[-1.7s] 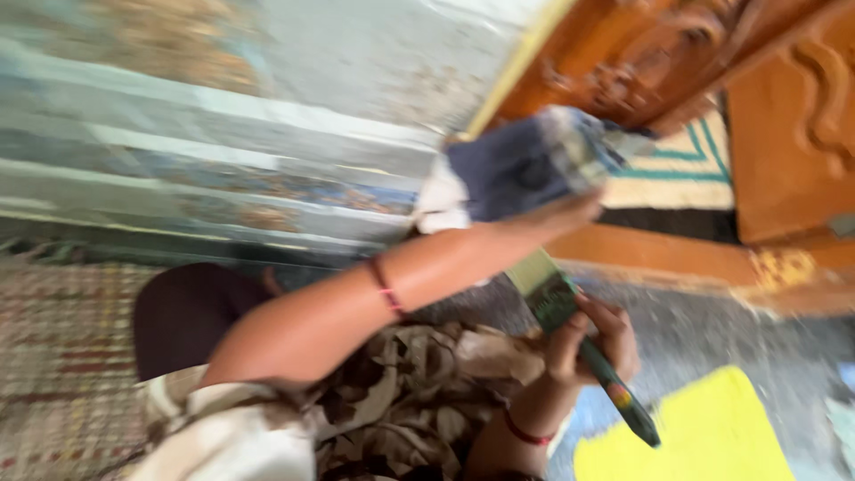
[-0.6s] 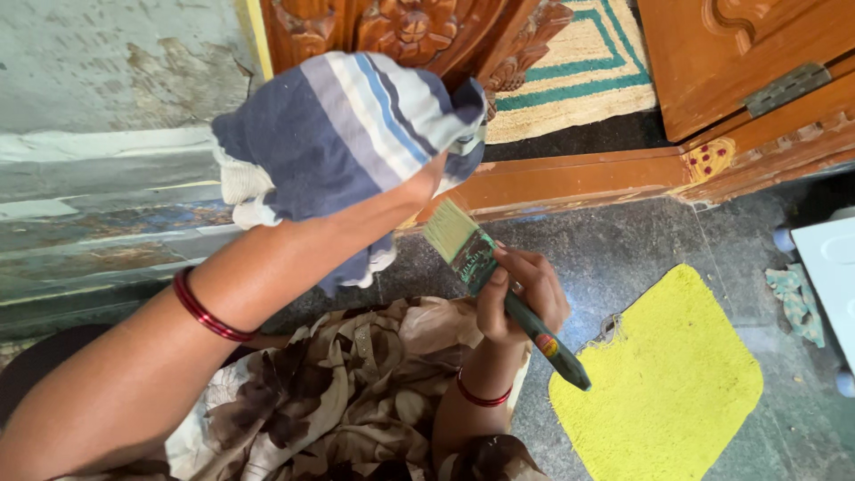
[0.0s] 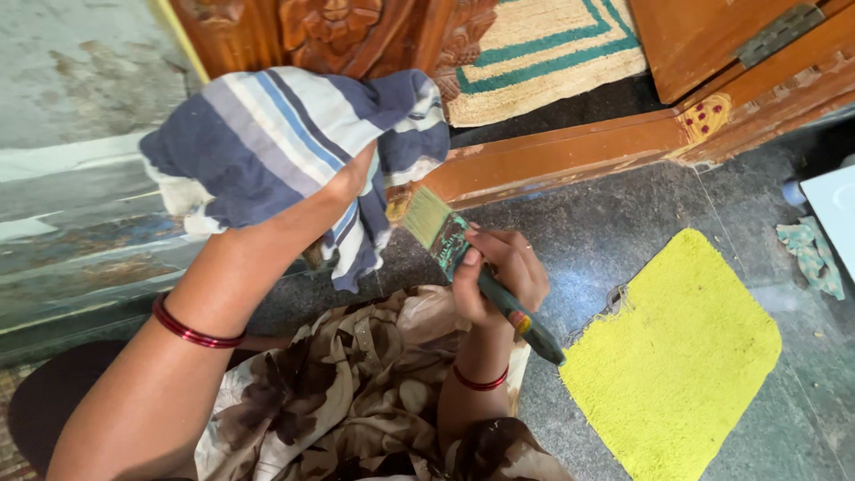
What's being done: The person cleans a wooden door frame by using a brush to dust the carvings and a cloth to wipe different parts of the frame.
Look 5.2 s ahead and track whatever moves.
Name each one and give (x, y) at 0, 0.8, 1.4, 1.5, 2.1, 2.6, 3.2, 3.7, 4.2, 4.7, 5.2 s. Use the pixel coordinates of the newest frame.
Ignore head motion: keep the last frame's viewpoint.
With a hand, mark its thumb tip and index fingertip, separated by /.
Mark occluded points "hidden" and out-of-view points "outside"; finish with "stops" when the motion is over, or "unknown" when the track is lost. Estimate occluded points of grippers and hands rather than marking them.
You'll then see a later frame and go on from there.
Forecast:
blue and white striped cloth: (294, 154) (270, 144) (238, 211) (229, 240) (152, 290) (138, 280) (144, 283) (145, 283) (190, 286) (308, 374) (276, 364)
green-handled paintbrush: (470, 267) (480, 267) (505, 266) (512, 263) (435, 210) (394, 229) (404, 256) (406, 253) (398, 259) (375, 263) (353, 252)
left hand: (358, 120)/(360, 116) (330, 131)/(344, 77) (292, 182)/(304, 148) (279, 216)/(285, 188) (178, 292)/(183, 292) (174, 282)/(162, 280) (184, 280)/(175, 276) (184, 280)/(174, 279) (198, 302)/(192, 297) (357, 431)/(366, 421) (301, 259)/(297, 245)
right hand: (480, 242)/(480, 233) (486, 241)/(487, 231) (511, 250)/(513, 236) (525, 256)/(527, 240) (420, 228)/(443, 214) (388, 221)/(390, 215) (401, 246)/(409, 234) (404, 244)/(421, 234) (393, 241)/(402, 230) (372, 241)/(386, 234) (350, 240)/(373, 229)

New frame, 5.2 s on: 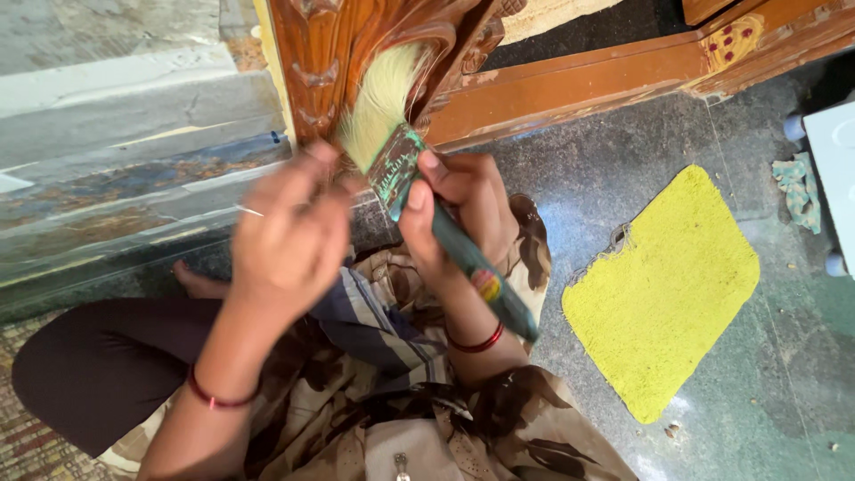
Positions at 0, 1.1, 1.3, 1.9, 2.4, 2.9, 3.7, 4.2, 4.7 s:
green-handled paintbrush: (422, 203) (491, 164) (507, 173) (415, 276) (509, 197) (485, 202) (440, 207) (405, 204) (470, 224)
left hand: (343, 208)/(342, 192) (326, 177)/(326, 139) (328, 177)/(326, 138) (364, 233)/(366, 220) (297, 195)/(282, 188) (330, 197)/(332, 153) (335, 196)/(333, 179) stops
right hand: (423, 189)/(443, 177) (507, 145)/(505, 179) (527, 153)/(518, 189) (410, 334)/(410, 263) (545, 245)/(531, 217) (483, 236)/(495, 209) (428, 209)/(439, 199) (365, 253)/(384, 219) (426, 264)/(437, 250)

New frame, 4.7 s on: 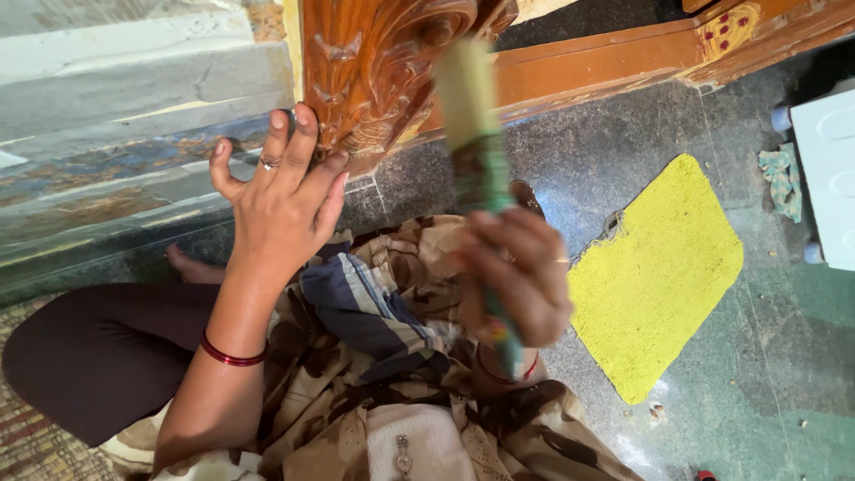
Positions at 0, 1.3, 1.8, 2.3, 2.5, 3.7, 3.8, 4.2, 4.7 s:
green-handled paintbrush: (486, 207) (423, 184) (417, 209) (528, 170) (446, 189) (406, 183) (407, 188) (440, 212) (396, 200)
right hand: (440, 248)/(453, 234) (414, 227)/(423, 211) (403, 227)/(405, 210) (492, 210)/(519, 186) (431, 226)/(449, 212) (401, 213)/(402, 209) (403, 213)/(400, 210) (417, 257)/(421, 248) (392, 234)/(383, 224)

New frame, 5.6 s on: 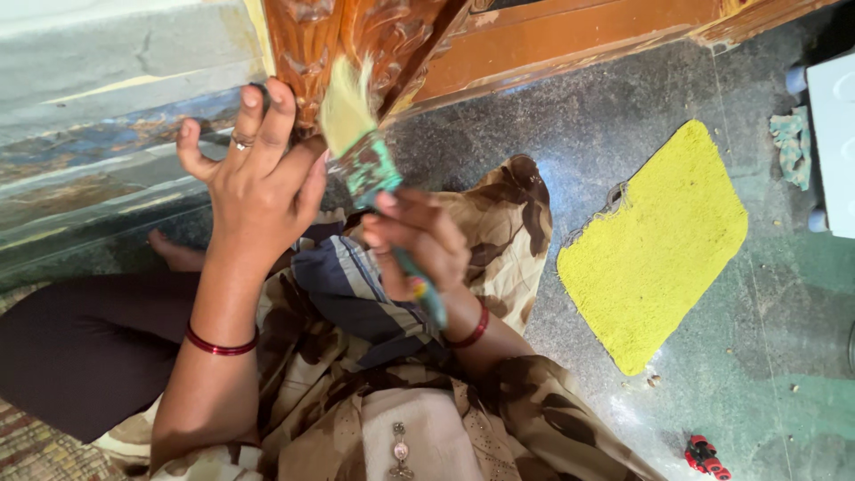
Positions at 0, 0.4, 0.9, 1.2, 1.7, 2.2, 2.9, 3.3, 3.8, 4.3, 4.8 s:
green-handled paintbrush: (379, 198) (429, 208) (448, 185) (396, 187) (442, 194) (392, 173) (464, 168) (503, 182) (435, 157) (511, 164) (436, 176)
right hand: (366, 229)/(372, 217) (399, 233)/(407, 230) (415, 221)/(417, 217) (394, 210)/(400, 204) (445, 207)/(456, 197) (376, 202)/(378, 197) (442, 195)/(455, 187) (468, 201)/(484, 197) (406, 179)/(415, 180) (469, 200)/(481, 205) (424, 188)/(431, 186)

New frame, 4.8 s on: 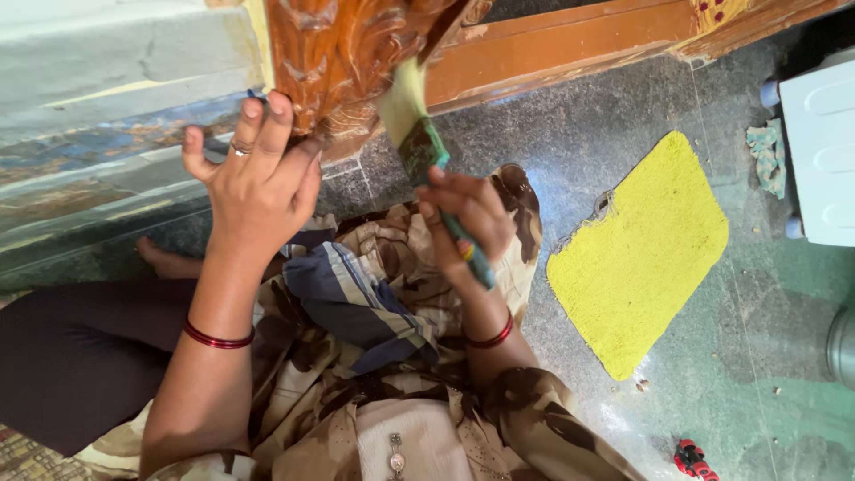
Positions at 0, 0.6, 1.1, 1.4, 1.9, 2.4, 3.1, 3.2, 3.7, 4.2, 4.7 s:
green-handled paintbrush: (433, 176) (789, 6) (486, 84) (592, 84) hidden outside hidden hidden hidden hidden hidden
left hand: (305, 158)/(315, 153) (308, 149)/(311, 140) (308, 132)/(309, 127) stops
right hand: (421, 189)/(428, 186) (715, 39)/(774, 24) (453, 119)/(464, 134) (574, 105)/(582, 103) unknown

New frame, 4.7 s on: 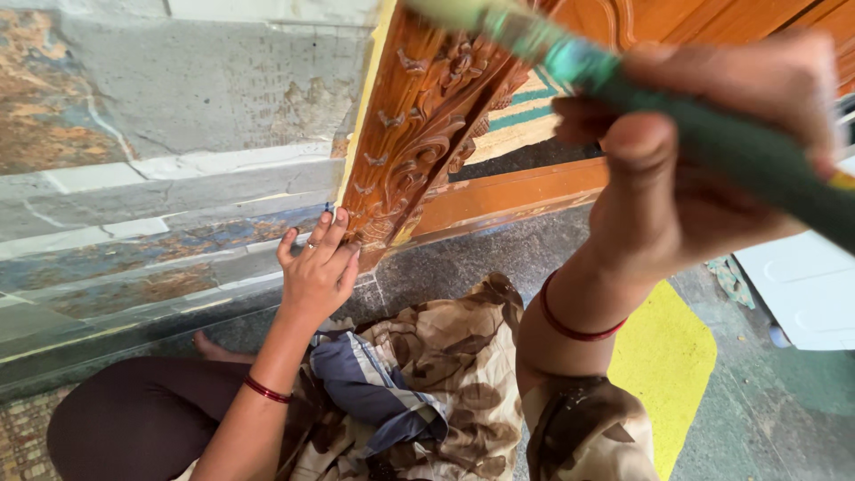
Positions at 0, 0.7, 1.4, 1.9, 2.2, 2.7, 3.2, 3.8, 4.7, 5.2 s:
green-handled paintbrush: (608, 80) (556, 52) (666, 52) (570, 119) (619, 155) (641, 132) (638, 151) (585, 119) (633, 109) (656, 79)
left hand: (354, 254)/(354, 250) (355, 253)/(354, 249) (354, 250)/(353, 249) (355, 251)/(355, 249) (357, 251)/(357, 247) (355, 252)/(356, 249) (358, 250)/(358, 249) (355, 257)/(357, 242) (365, 268)/(357, 226) (364, 266)/(358, 238)
right hand: (629, 128)/(661, 61) (565, 22)/(586, 80) outside/(646, 64) (626, 105)/(601, 167) (641, 131)/(635, 189) (588, 97)/(608, 120) (607, 126)/(622, 133) (609, 82)/(611, 115) (671, 50)/(657, 103) (719, 67)/(755, 59)

